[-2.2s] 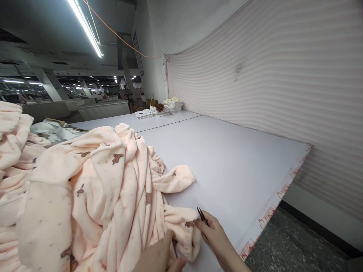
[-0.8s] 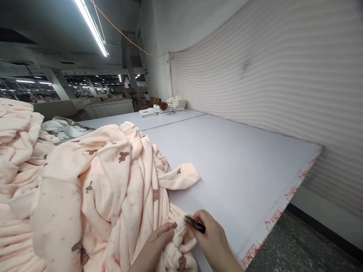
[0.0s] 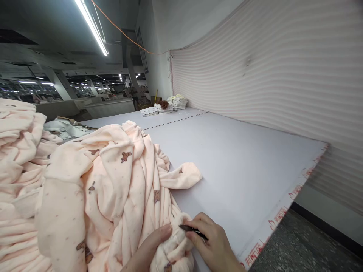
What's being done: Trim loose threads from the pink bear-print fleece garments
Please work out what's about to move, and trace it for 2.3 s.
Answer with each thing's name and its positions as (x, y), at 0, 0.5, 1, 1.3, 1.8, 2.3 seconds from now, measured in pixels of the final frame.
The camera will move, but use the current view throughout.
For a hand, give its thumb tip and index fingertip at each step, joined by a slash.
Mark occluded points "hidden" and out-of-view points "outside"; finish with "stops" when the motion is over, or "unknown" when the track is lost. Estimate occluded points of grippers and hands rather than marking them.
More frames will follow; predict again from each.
black thread snips: (193, 230) (205, 221) (200, 178) (206, 208) (205, 216) (205, 215)
pink bear-print fleece garment: (120, 199) (121, 198) (119, 187) (123, 187) (121, 194) (123, 195)
left hand: (171, 222)/(183, 235) (173, 222)/(185, 236) (189, 224)/(187, 213) (193, 211)/(192, 208) (188, 220)/(189, 218) (187, 220)/(190, 219)
right hand: (190, 235)/(183, 227) (194, 217)/(190, 218) (193, 177)/(193, 177) (196, 208)/(191, 201) (203, 215)/(196, 212) (209, 215)/(202, 206)

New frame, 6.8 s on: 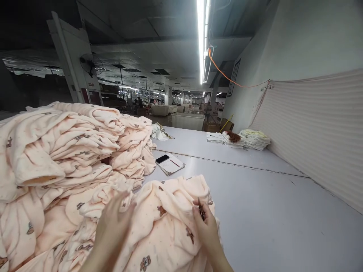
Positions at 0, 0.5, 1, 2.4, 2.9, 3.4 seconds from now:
black thread snips: (201, 211) (220, 211) (221, 208) (208, 204) (210, 253) (226, 220)
pink bear-print fleece garment: (167, 225) (170, 231) (171, 227) (173, 223) (170, 229) (172, 218)
left hand: (136, 208)/(136, 198) (188, 256)/(195, 242) (184, 239)/(183, 225) unknown
right hand: (195, 207)/(193, 203) (215, 207)/(214, 212) (215, 205)/(215, 207) (205, 203)/(203, 194) (203, 253)/(199, 243) (217, 215)/(221, 211)

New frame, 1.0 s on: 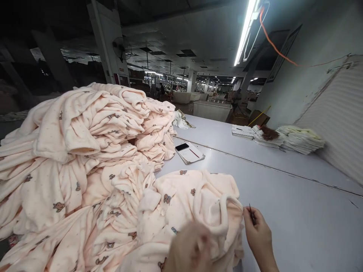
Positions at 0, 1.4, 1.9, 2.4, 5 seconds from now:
black thread snips: (252, 216) (237, 207) (234, 261) (259, 232) (256, 231)
pink bear-print fleece garment: (190, 219) (192, 215) (189, 220) (191, 210) (197, 209)
right hand: (244, 210)/(243, 212) (232, 206)/(230, 195) (225, 258)/(221, 245) (247, 223)/(251, 218) (247, 221)/(241, 231)

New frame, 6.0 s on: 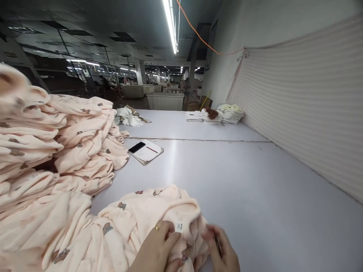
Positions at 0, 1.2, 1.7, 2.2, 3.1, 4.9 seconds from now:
black thread snips: (218, 243) (199, 213) (203, 229) (208, 252) (200, 248) (191, 246)
pink bear-print fleece garment: (150, 228) (140, 255) (137, 262) (137, 256) (138, 262) (147, 246)
right hand: (205, 230)/(201, 224) (197, 213)/(192, 210) outside (196, 245)/(195, 259) (187, 252)/(189, 245) (184, 242)/(181, 230)

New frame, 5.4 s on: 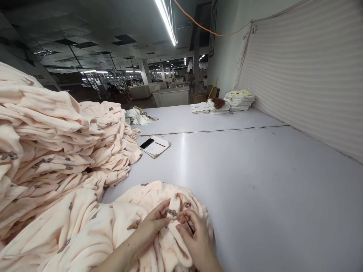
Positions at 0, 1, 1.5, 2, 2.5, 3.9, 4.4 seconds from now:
black thread snips: (189, 224) (185, 220) (192, 223) (185, 229) (184, 229) hidden (190, 263)
pink bear-print fleece garment: (150, 225) (148, 227) (148, 226) (148, 224) (149, 223) (158, 225) (154, 241)
left hand: (173, 219)/(176, 200) (173, 236)/(173, 227) (167, 231)/(174, 219) (169, 232)/(176, 221) (164, 234)/(167, 229) (168, 217)/(167, 213) (163, 230)/(160, 212)
right hand: (180, 225)/(180, 216) (178, 220)/(174, 222) (181, 225)/(180, 218) (180, 226)/(175, 222) (178, 226)/(175, 233) unknown

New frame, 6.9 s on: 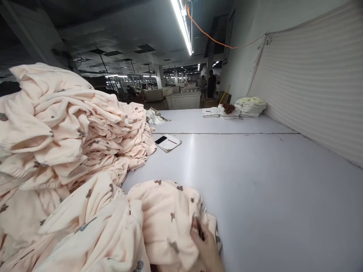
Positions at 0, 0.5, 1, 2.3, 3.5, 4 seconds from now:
black thread snips: (200, 230) (224, 232) (211, 222) (202, 222) (208, 219) (185, 218)
pink bear-print fleece garment: (162, 227) (172, 214) (168, 207) (166, 206) (165, 206) (160, 204)
right hand: (191, 228)/(190, 222) (216, 230)/(215, 223) (205, 220)/(204, 221) (197, 224)/(196, 212) (198, 213)/(199, 210) (178, 215)/(178, 213)

